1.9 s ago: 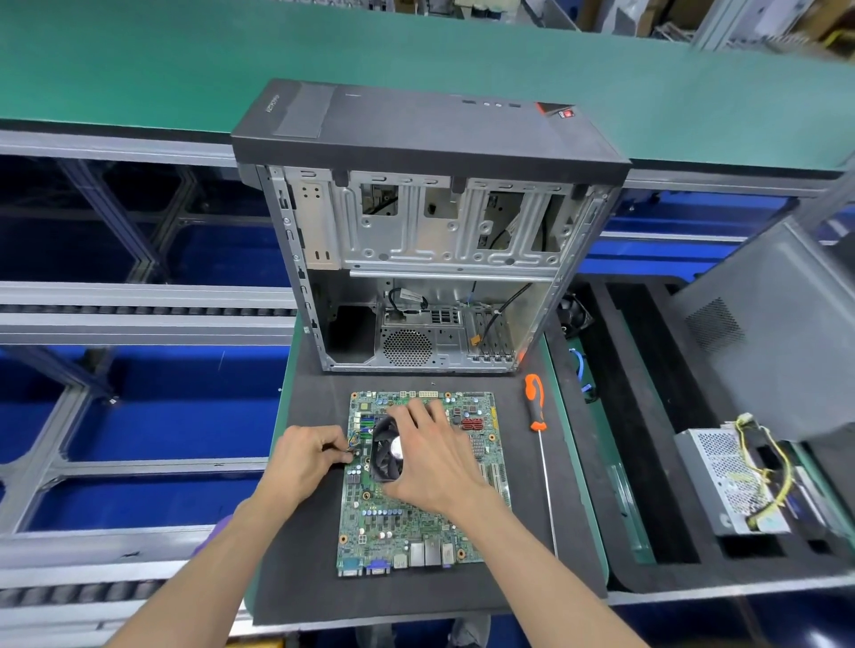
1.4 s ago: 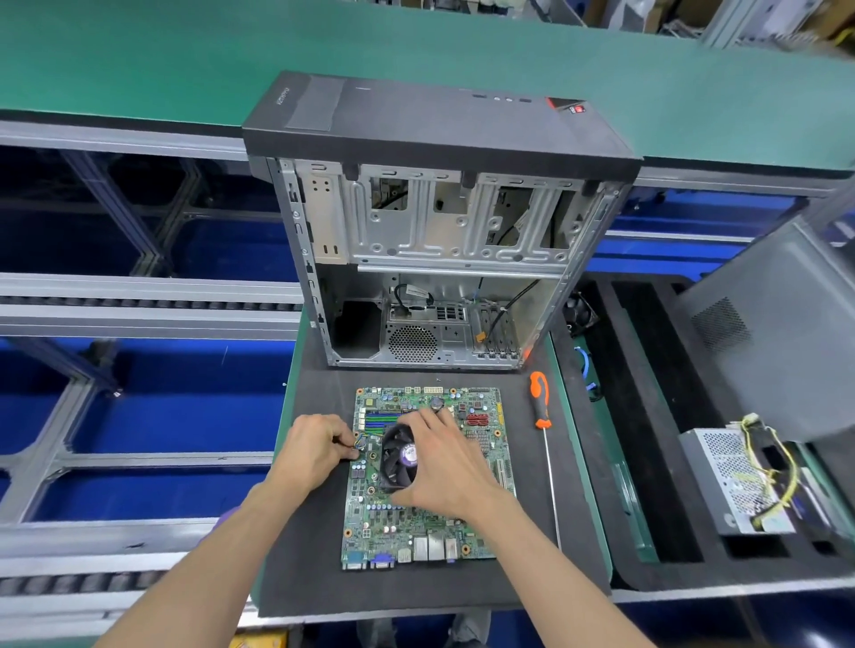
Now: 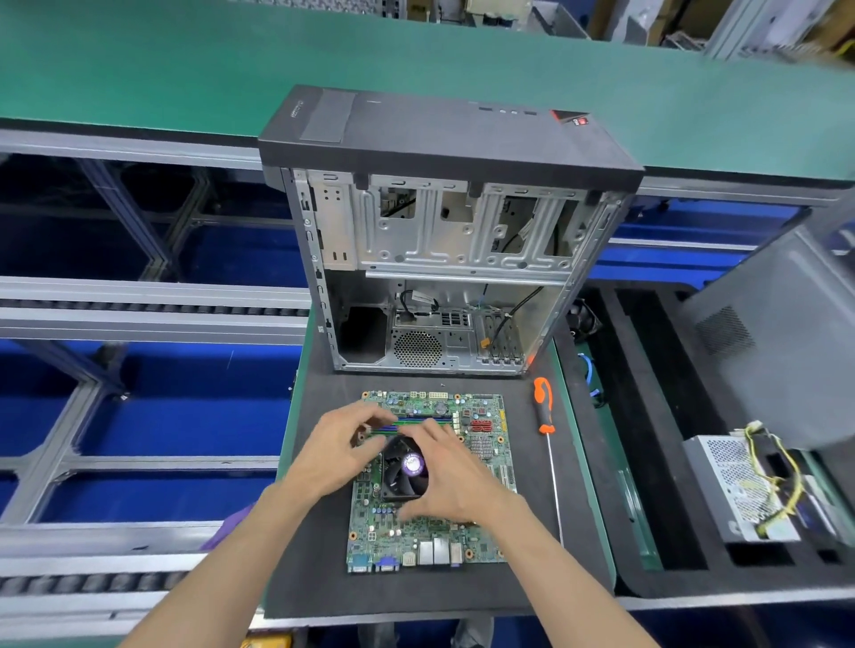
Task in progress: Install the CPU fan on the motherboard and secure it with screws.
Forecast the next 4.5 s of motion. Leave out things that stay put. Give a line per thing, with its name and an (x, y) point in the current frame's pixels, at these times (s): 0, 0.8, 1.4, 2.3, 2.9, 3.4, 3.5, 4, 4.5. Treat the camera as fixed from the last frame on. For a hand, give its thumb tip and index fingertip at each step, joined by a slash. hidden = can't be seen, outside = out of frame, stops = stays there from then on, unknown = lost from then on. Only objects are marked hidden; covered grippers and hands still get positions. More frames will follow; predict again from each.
orange-handled screwdriver: (548, 433) (548, 433) (552, 462) (529, 321) (513, 362) (514, 368) (508, 368) (496, 366) (494, 366)
left hand: (382, 439)/(397, 422) (430, 510)/(440, 437) (463, 448)/(448, 425) (448, 444)/(453, 434) (441, 453)/(453, 451) stops
right hand: (395, 514)/(400, 424) (472, 470)/(455, 443) (534, 404)/(542, 396) (512, 289)/(518, 315) (555, 270)/(517, 322) (557, 273)/(515, 326) (547, 271)/(513, 330) (526, 272)/(497, 331) (490, 286)/(470, 305)

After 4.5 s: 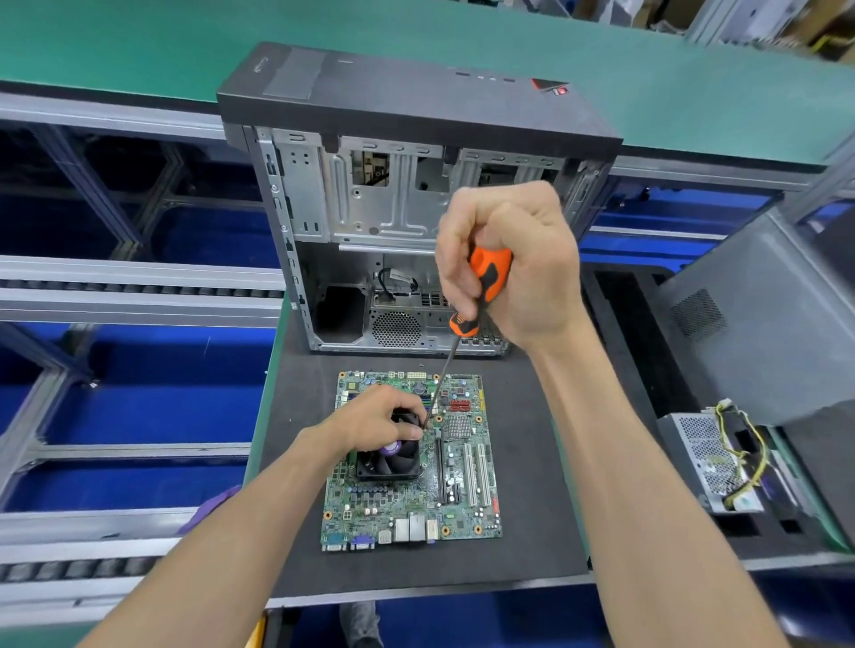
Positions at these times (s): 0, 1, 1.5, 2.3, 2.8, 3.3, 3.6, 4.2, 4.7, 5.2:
black CPU fan: (389, 449) (397, 448) (397, 448) (397, 448) (395, 467) (392, 449) (393, 444) (395, 447) (394, 450) (392, 456)
orange-handled screwdriver: (464, 327) (488, 304) (487, 312) (486, 328) (496, 326) (528, 394) (542, 423) (561, 464) (561, 470) hidden
left hand: (419, 431)/(425, 427) (497, 348)/(488, 337) unknown
right hand: (461, 247)/(439, 264) (506, 224)/(477, 243) (487, 233)/(453, 252) (460, 225)/(480, 279) (434, 226)/(461, 276) (420, 371)/(410, 383) (425, 402)/(418, 418) (417, 407)/(416, 424) (420, 408)/(424, 430) (438, 303)/(452, 331)

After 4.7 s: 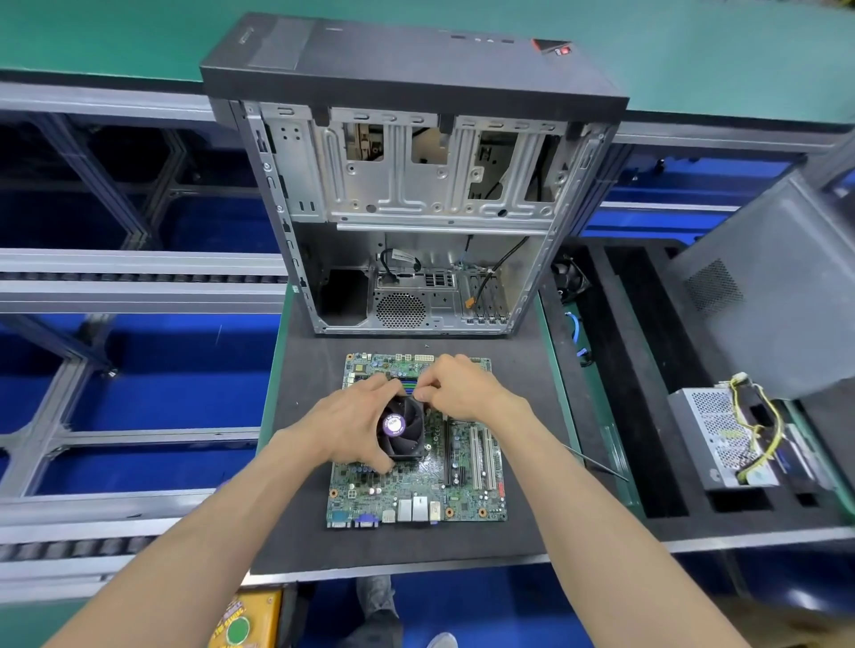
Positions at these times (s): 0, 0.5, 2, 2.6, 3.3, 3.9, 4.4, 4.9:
orange-handled screwdriver: (568, 446) hidden (446, 300) (437, 282) (440, 307) (472, 310) (458, 298) (494, 307)
left hand: (388, 470)/(397, 401) (434, 421)/(442, 389) (433, 421)/(440, 411) (427, 416)/(424, 416) (434, 419)/(442, 411) stops
right hand: (425, 388)/(429, 408) (438, 279)/(453, 307) (406, 190)/(393, 225) (410, 199)/(387, 225) (369, 219)/(401, 278) (430, 207)/(422, 248) (400, 212)/(398, 252) (512, 163)/(481, 212)

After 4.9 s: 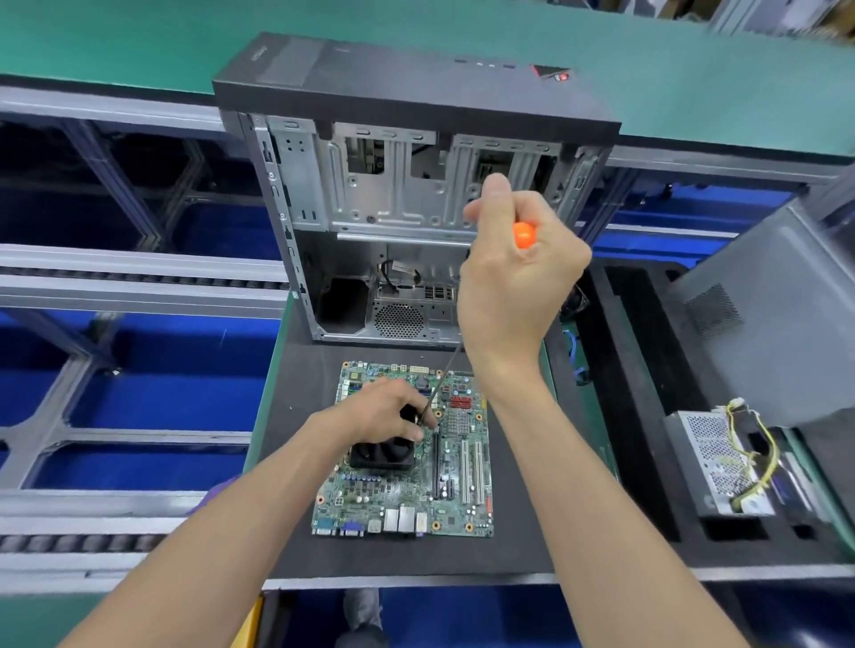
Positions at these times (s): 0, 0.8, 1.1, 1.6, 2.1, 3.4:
orange-handled screwdriver: (477, 318) (473, 271) (440, 276) (435, 280) (343, 338) (312, 349)
left hand: (424, 434)/(436, 424) (411, 474)/(409, 395) (381, 485)/(383, 400) (384, 481)/(387, 400) (330, 450)/(340, 449) (345, 454)/(342, 447)
right hand: (498, 180)/(467, 226) (458, 131)/(461, 192) (418, 136)/(428, 198) (414, 145)/(426, 204) (296, 210)/(335, 269) (322, 242)/(297, 298)

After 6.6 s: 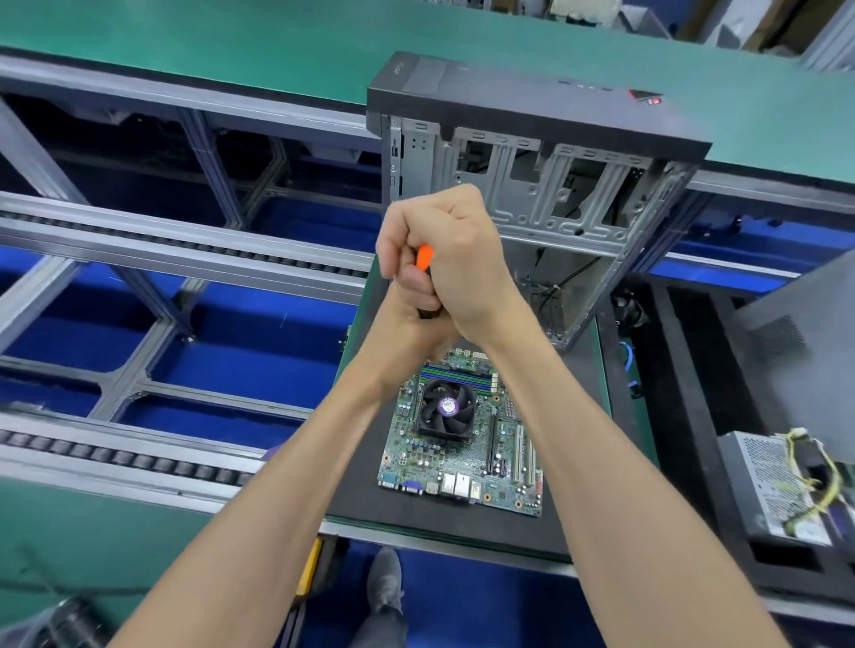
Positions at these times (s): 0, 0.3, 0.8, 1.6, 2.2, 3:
orange-handled screwdriver: (426, 305) (423, 306) (418, 309) (442, 286) (459, 270) (452, 272)
right hand: (404, 242)/(385, 270) (403, 242)/(388, 273) (398, 235)/(377, 262) (430, 218)/(399, 231) (464, 151)/(443, 175) (454, 172)/(437, 192)

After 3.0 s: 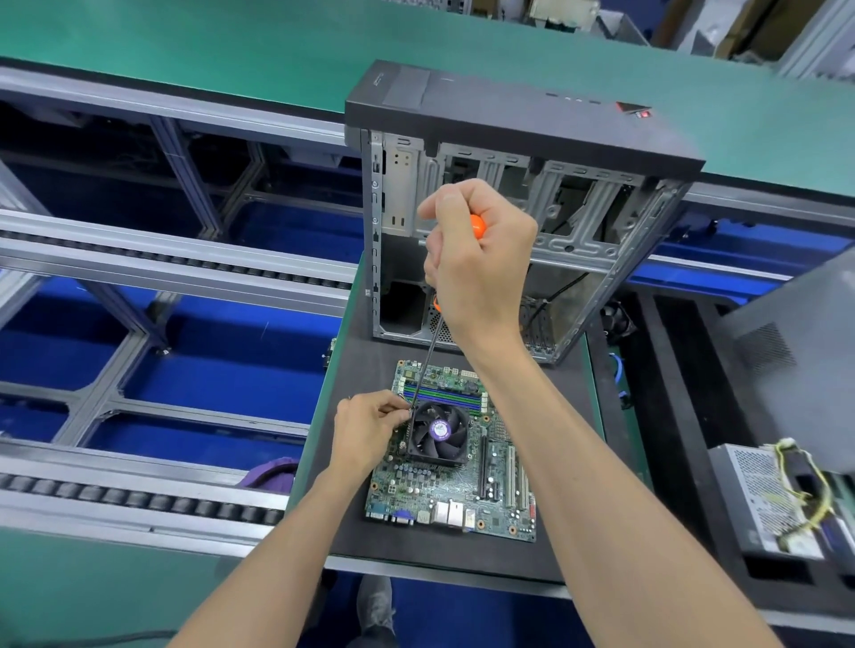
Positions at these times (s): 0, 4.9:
orange-handled screwdriver: (441, 306) (430, 288)
left hand: (407, 413)/(409, 409) (461, 314)/(452, 309)
right hand: (441, 198)/(424, 221) (413, 225)/(393, 246)

